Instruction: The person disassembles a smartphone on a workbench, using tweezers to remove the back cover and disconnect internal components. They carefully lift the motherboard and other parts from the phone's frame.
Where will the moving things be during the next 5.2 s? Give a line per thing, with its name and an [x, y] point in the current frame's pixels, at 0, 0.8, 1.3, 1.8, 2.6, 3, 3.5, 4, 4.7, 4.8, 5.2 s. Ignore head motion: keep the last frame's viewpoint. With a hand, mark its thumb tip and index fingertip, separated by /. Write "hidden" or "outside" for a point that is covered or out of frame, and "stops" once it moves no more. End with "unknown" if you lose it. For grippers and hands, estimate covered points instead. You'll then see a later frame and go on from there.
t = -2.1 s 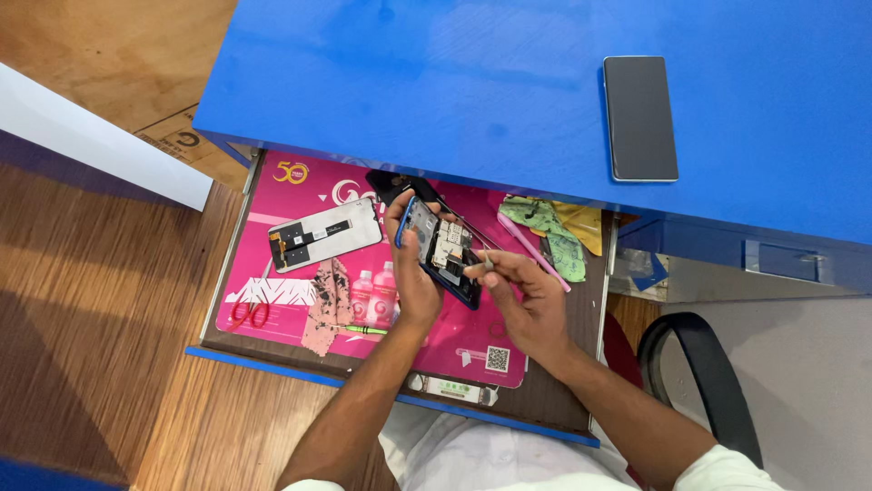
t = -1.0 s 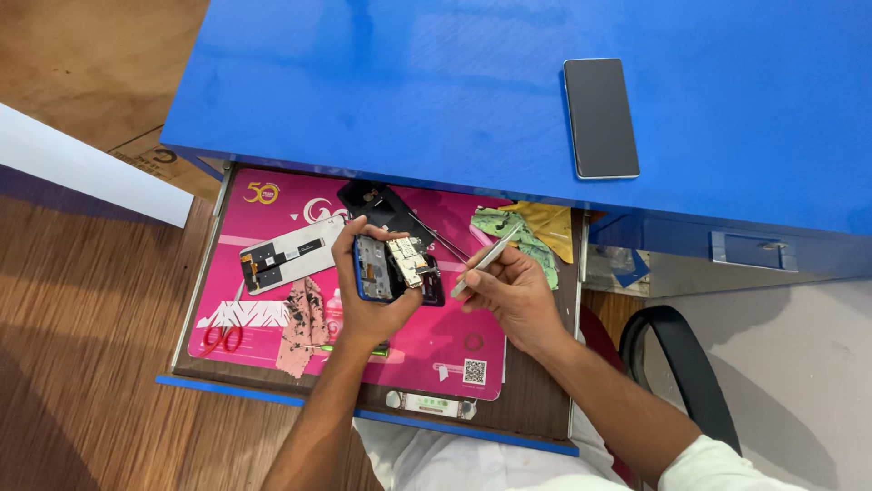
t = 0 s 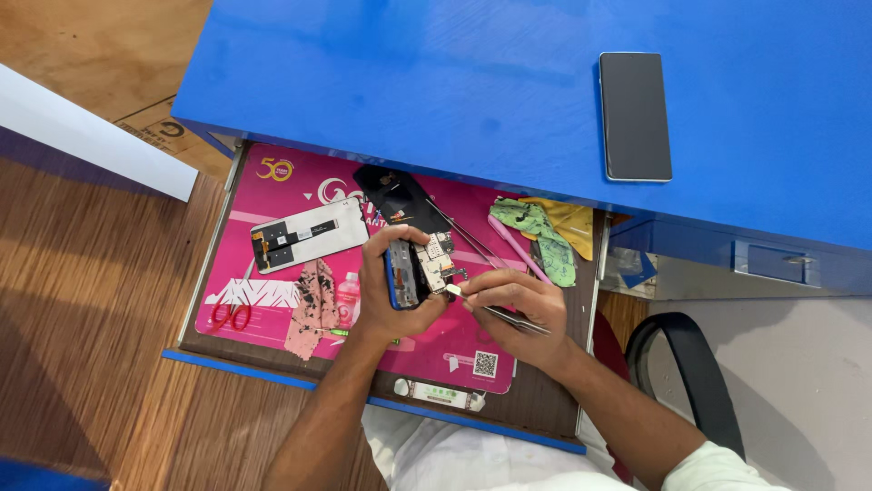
silver metal tweezers: [499, 311] [485, 330] [484, 337] [479, 342] [474, 343] [473, 342] [471, 344] [472, 345] [517, 316] [510, 319] [490, 330]
right hand: [468, 308]/[472, 299] [456, 316]/[461, 312] [456, 321]/[460, 317] [453, 323]/[459, 322] [455, 333]/[457, 320] [451, 327]/[458, 322] [450, 329]/[457, 322] [456, 332]/[457, 320] [481, 317]/[492, 302] [478, 326]/[484, 307] [465, 316]/[470, 306]

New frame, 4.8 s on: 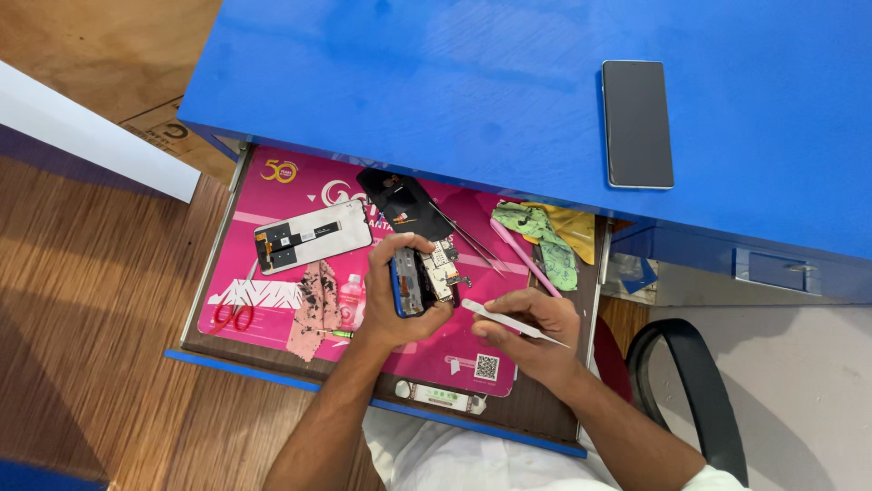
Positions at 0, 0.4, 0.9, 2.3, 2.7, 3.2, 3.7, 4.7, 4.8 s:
silver metal tweezers: [514, 323] [495, 334] [483, 342] [483, 348] stops
right hand: [482, 329]/[488, 311] [469, 320]/[474, 310] [459, 323]/[468, 323] [465, 331]/[470, 323] stops

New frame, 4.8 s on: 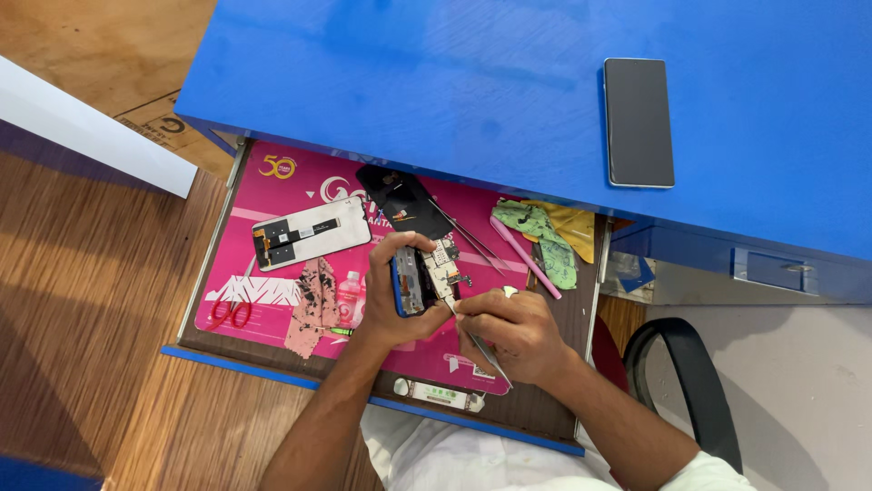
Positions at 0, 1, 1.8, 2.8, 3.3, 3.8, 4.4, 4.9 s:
silver metal tweezers: [481, 346] [503, 322] [494, 329] [495, 293] [492, 289] stops
right hand: [464, 331]/[467, 324] [474, 323]/[476, 313] [467, 329]/[470, 315] [472, 314]/[472, 294] [471, 311]/[470, 292] [477, 311]/[474, 292] [471, 311]/[469, 292] [469, 310]/[467, 290]

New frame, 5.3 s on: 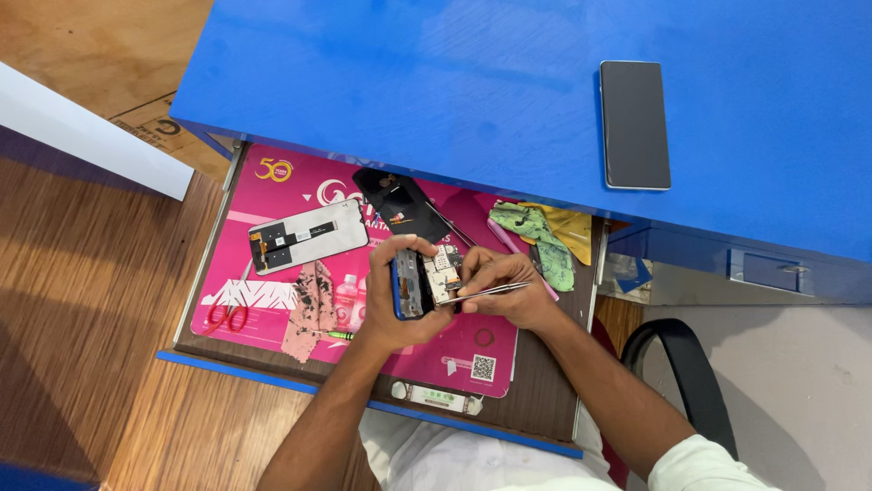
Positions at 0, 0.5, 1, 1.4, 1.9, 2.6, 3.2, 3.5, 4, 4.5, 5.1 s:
silver metal tweezers: [485, 292] [486, 292] [486, 291] [484, 292] [481, 292] [520, 268] [510, 267] [504, 256] [476, 289] [457, 297] [454, 297]
right hand: [467, 313]/[465, 295] [468, 315]/[465, 296] [467, 314]/[464, 295] [469, 314]/[467, 297] [463, 314]/[460, 294] [508, 276]/[496, 260] [513, 272]/[498, 221] [523, 264]/[494, 241] [484, 299]/[475, 287] [477, 301]/[462, 289] [485, 301]/[464, 287]

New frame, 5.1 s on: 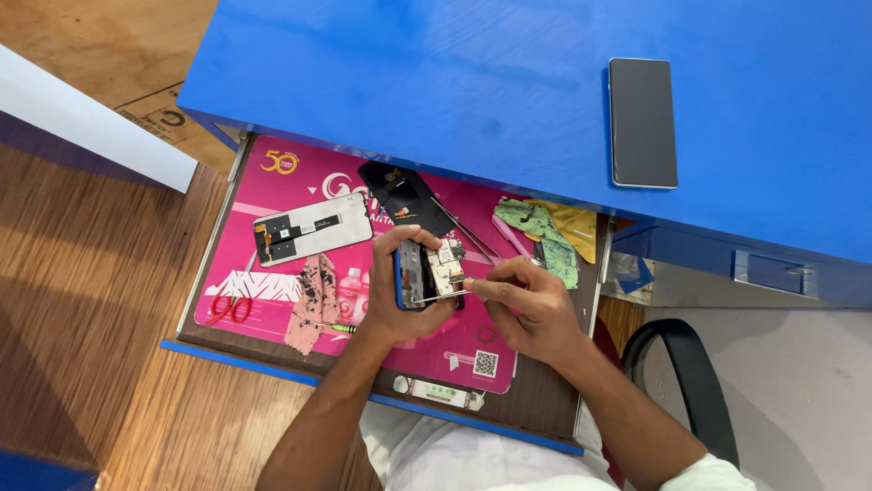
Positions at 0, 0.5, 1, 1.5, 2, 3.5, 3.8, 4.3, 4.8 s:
silver metal tweezers: [459, 293] [456, 294] [457, 293] [456, 293] [457, 293] [457, 292] [457, 292] [468, 284] [499, 250]
right hand: [490, 298]/[470, 283] [488, 299]/[465, 284] [489, 299]/[466, 285] [488, 298]/[468, 288] [488, 298]/[465, 284] [488, 299]/[465, 283] [489, 299]/[464, 285] [488, 290]/[480, 281] [514, 286]/[501, 261]

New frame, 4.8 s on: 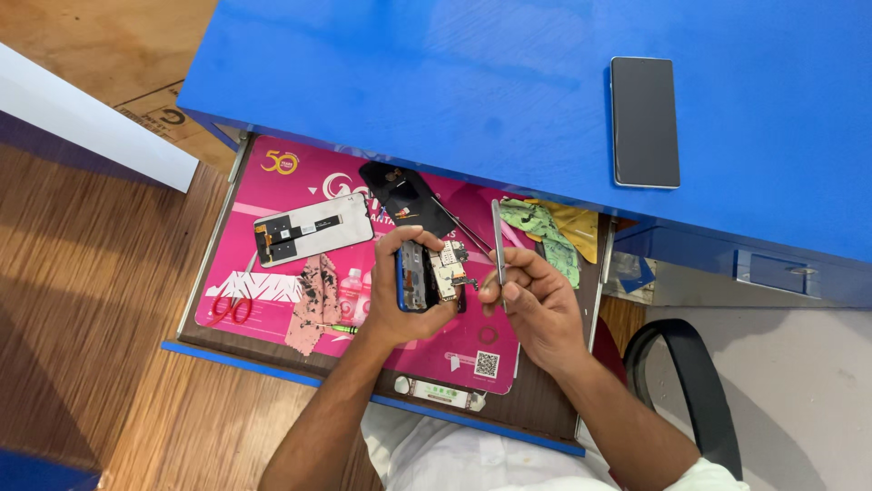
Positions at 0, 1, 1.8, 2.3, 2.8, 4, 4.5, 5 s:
opened blue smartphone: [420, 276] [420, 285] [423, 289] [440, 283] [470, 267] [420, 296] [448, 283] [451, 281]
silver metal tweezers: [499, 252] [502, 335] [492, 338] [505, 336] [535, 334] [501, 342] stops
phone motherboard with silver shields: [448, 270] [446, 271] [446, 271] [455, 262] hidden [404, 246] [442, 239] [443, 238]
left hand: [449, 297]/[415, 230] [453, 295]/[410, 239] [457, 298]/[413, 244] [470, 291]/[443, 227] [488, 278]/[461, 209] [392, 261]/[413, 216] [410, 217]/[463, 224] [393, 215]/[472, 221]
right hand: [514, 288]/[502, 263] [474, 328]/[489, 321] [469, 328]/[486, 323] [486, 317]/[500, 309] [504, 296]/[516, 292] [493, 276]/[508, 256] [465, 242]/[462, 222] [472, 254]/[469, 216]

